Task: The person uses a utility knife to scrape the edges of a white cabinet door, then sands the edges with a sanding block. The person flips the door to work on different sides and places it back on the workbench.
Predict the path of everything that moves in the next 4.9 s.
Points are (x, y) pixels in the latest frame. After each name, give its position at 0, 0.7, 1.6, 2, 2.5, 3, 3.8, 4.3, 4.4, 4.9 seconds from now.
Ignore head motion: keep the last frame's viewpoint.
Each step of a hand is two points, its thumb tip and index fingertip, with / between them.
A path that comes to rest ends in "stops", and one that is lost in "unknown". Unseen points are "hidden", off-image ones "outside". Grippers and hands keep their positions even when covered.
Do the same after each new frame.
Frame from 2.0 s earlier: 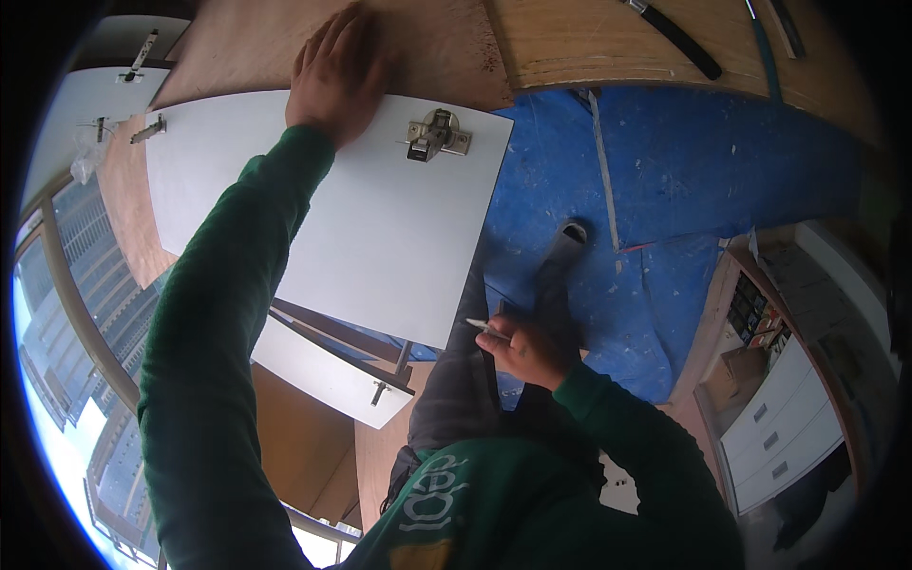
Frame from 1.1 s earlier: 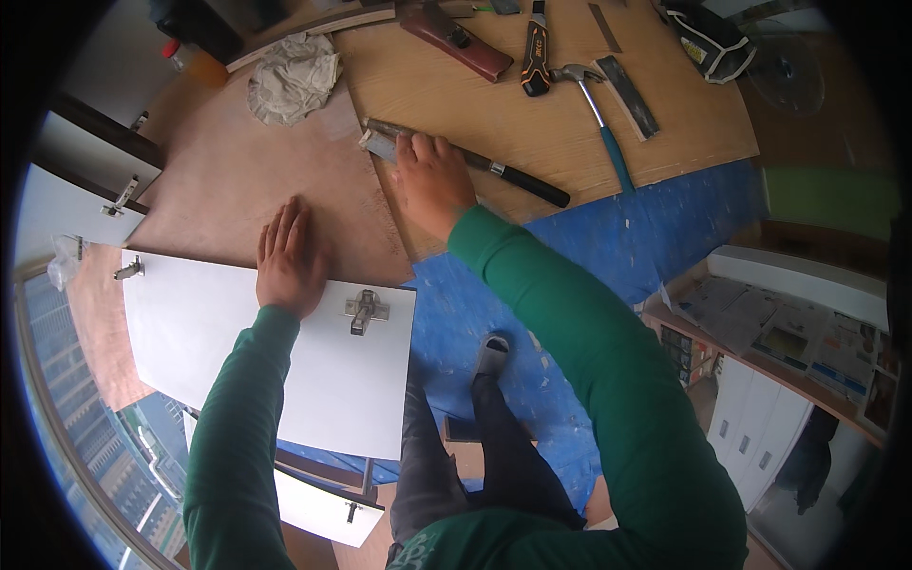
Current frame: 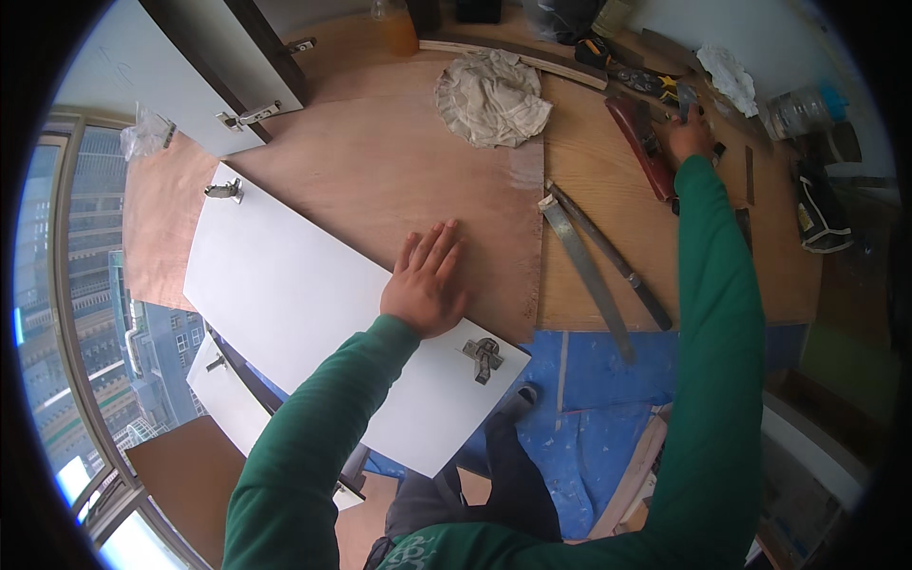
dark gray sandpaper block: (685, 103) (674, 223) (487, 425) (514, 391) (518, 391) (484, 427) (495, 407) (535, 412) (531, 409) (518, 404)
left hand: (465, 288)/(462, 239) (461, 285)/(459, 235) (458, 259)/(455, 212) (453, 257)/(450, 212) (464, 263)/(456, 214) stops
right hand: (674, 116)/(691, 107) (693, 236)/(672, 197) (479, 425)/(481, 414) (513, 378)/(506, 363) (520, 387)/(511, 366) (499, 418)/(484, 402) (508, 402)/(495, 386) (554, 383)/(560, 347) (545, 384)/(555, 346) (526, 374)/(520, 370)

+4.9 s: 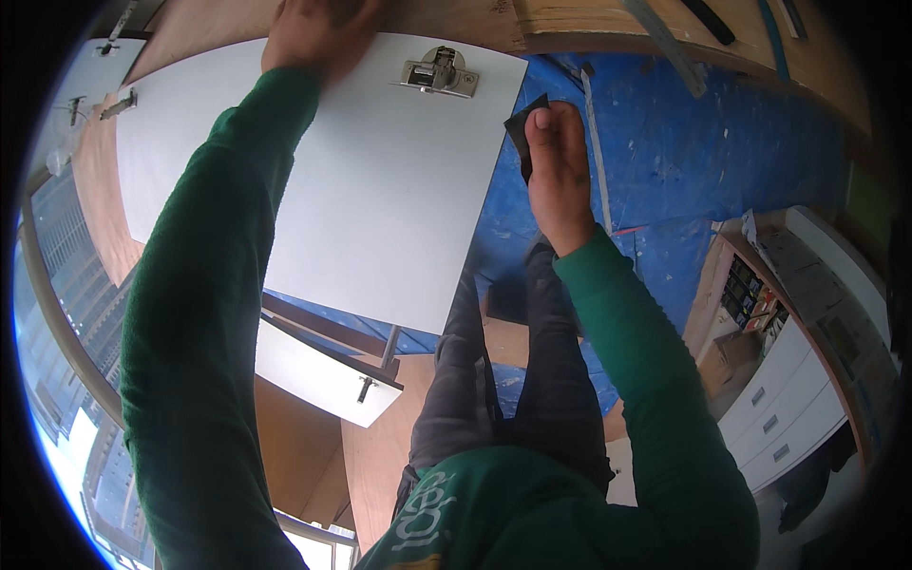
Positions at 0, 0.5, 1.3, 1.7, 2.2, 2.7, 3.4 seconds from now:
dark gray sandpaper block: (524, 134) (524, 101) (517, 116) (522, 106) (519, 146) (539, 79) (534, 78)
right hand: (534, 113)/(527, 125) (516, 88)/(519, 97) (499, 97)/(526, 101) (501, 95)/(520, 104) (506, 118)/(517, 135) (520, 71)/(533, 87) (513, 72)/(534, 94)

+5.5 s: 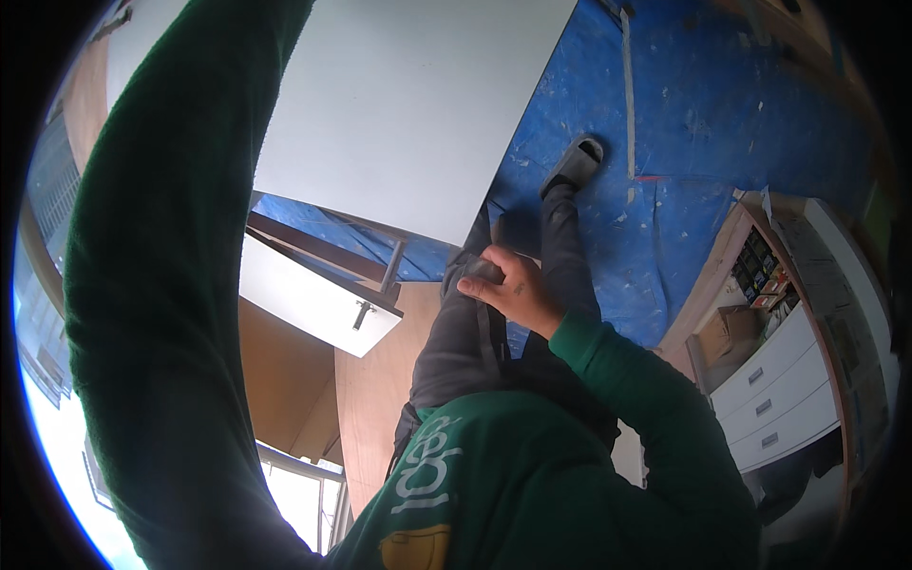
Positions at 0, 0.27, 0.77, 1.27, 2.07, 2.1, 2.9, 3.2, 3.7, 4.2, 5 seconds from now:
dark gray sandpaper block: (480, 271) (541, 220) (613, 47) (504, 312) (598, 86) (599, 82) (506, 58) (483, 129) (465, 168) (470, 137) (509, 260)
right hand: (457, 290)/(479, 271) (522, 234)/(524, 192) (598, 35)/outside (477, 337)/(476, 243) (616, 67)/(587, 42) (618, 66)/(594, 41) (518, 84)/(509, 41) (496, 145)/(484, 122) (483, 178)/(464, 160) (492, 156)/(463, 136) (523, 298)/(506, 257)

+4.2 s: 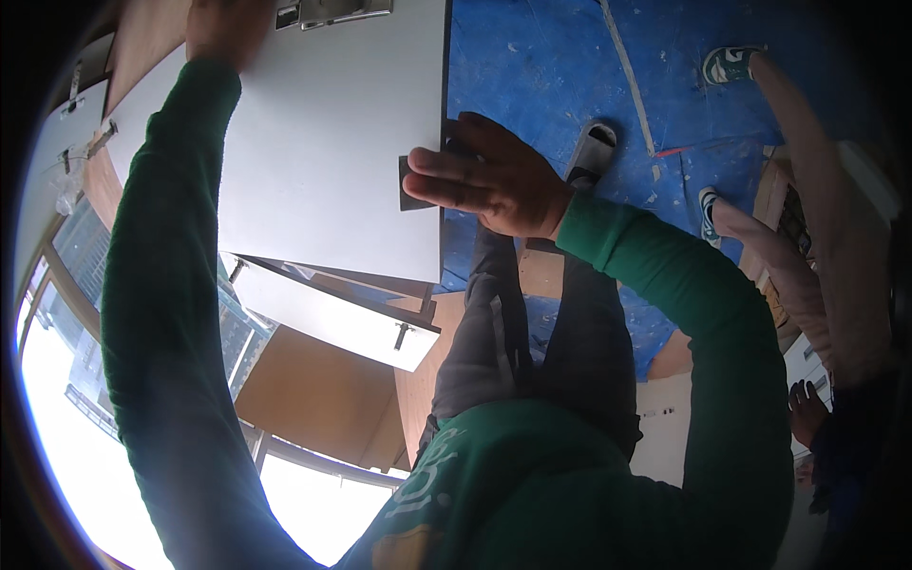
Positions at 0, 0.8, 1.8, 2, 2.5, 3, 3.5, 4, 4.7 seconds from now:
dark gray sandpaper block: (422, 181) (507, 278) (509, 257) (493, 270) (494, 285) (463, 287) (464, 292) (500, 282) (446, 263)
right hand: (459, 186)/(401, 191) (528, 312)/(500, 277) (500, 281)/(529, 234) (487, 288)/(508, 259) (466, 309)/(504, 271) (431, 312)/(464, 280) (446, 297)/(480, 272) (476, 280)/(469, 297) (410, 273)/(459, 254)

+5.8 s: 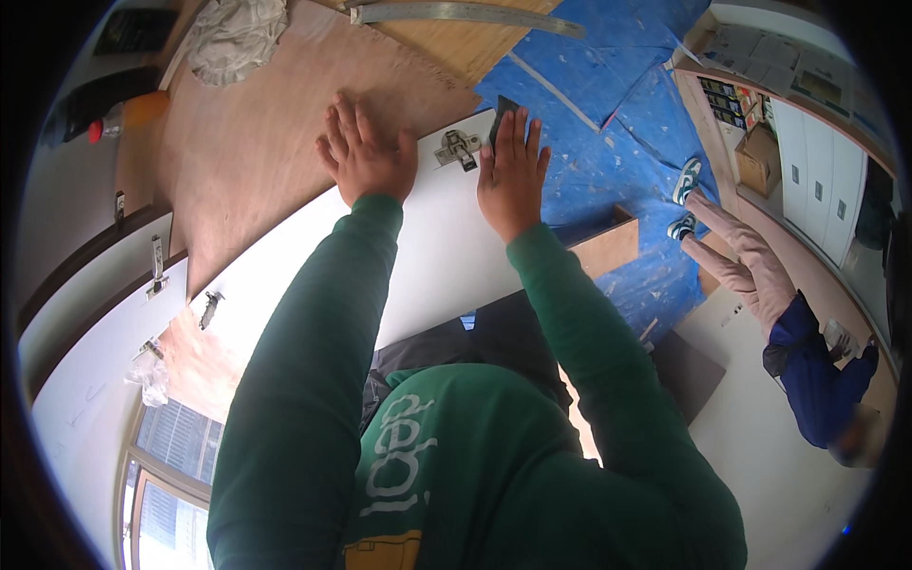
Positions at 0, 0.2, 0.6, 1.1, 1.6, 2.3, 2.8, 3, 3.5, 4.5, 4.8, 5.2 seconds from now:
dark gray sandpaper block: (504, 120) (515, 156) (503, 143) (514, 170) (550, 252) (525, 182) (495, 87) (495, 80) (514, 117) (530, 203) (542, 272) (539, 271)
right hand: (485, 162)/(511, 124) (493, 191)/(514, 153) (490, 185)/(504, 145) (494, 198)/(512, 160) (532, 281)/(551, 253) (531, 202)/(535, 185) (496, 106)/(506, 91) (495, 93)/(510, 80) (523, 138)/(524, 110) (536, 215)/(532, 200) (549, 282)/(543, 277) (544, 284)/(546, 246)

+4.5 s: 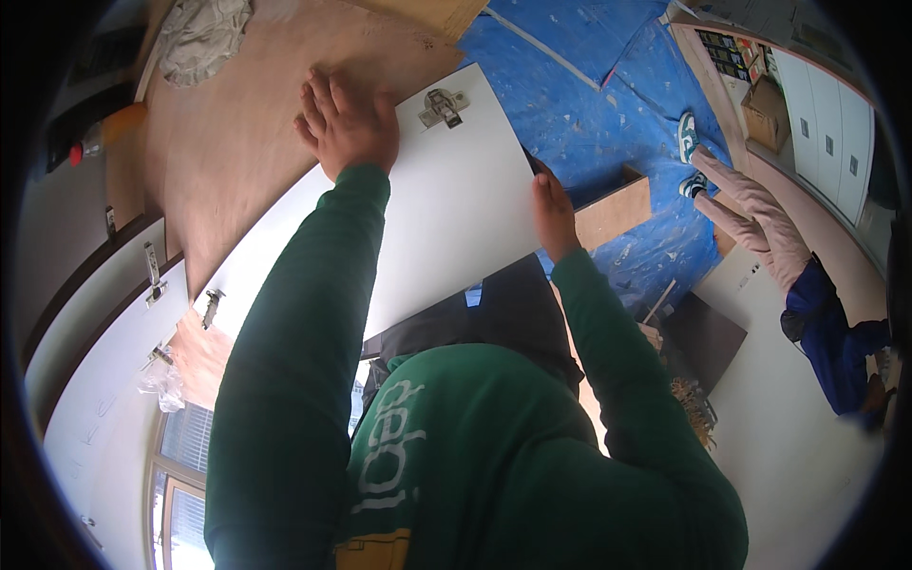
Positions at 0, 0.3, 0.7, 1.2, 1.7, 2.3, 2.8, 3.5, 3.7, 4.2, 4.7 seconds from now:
dark gray sandpaper block: (532, 162) (551, 236) (547, 234) (552, 258) (578, 233) (504, 116) (513, 123) (491, 88) (545, 199) (549, 209) (588, 182)
left hand: (382, 91)/(332, 71) (374, 88)/(325, 68) (354, 84)/(308, 69) (323, 91)/(288, 73) (345, 83)/(304, 65) (373, 91)/(324, 71) (378, 92)/(332, 72) unknown
right hand: (539, 174)/(534, 160) (559, 246)/(553, 240) (554, 248)/(552, 207) (557, 275)/(556, 241) (575, 238)/(578, 214) (490, 145)/(508, 113) (500, 164)/(511, 126) (485, 134)/(489, 93) (533, 234)/(540, 199) (535, 246)/(548, 212) (593, 203)/(593, 190)

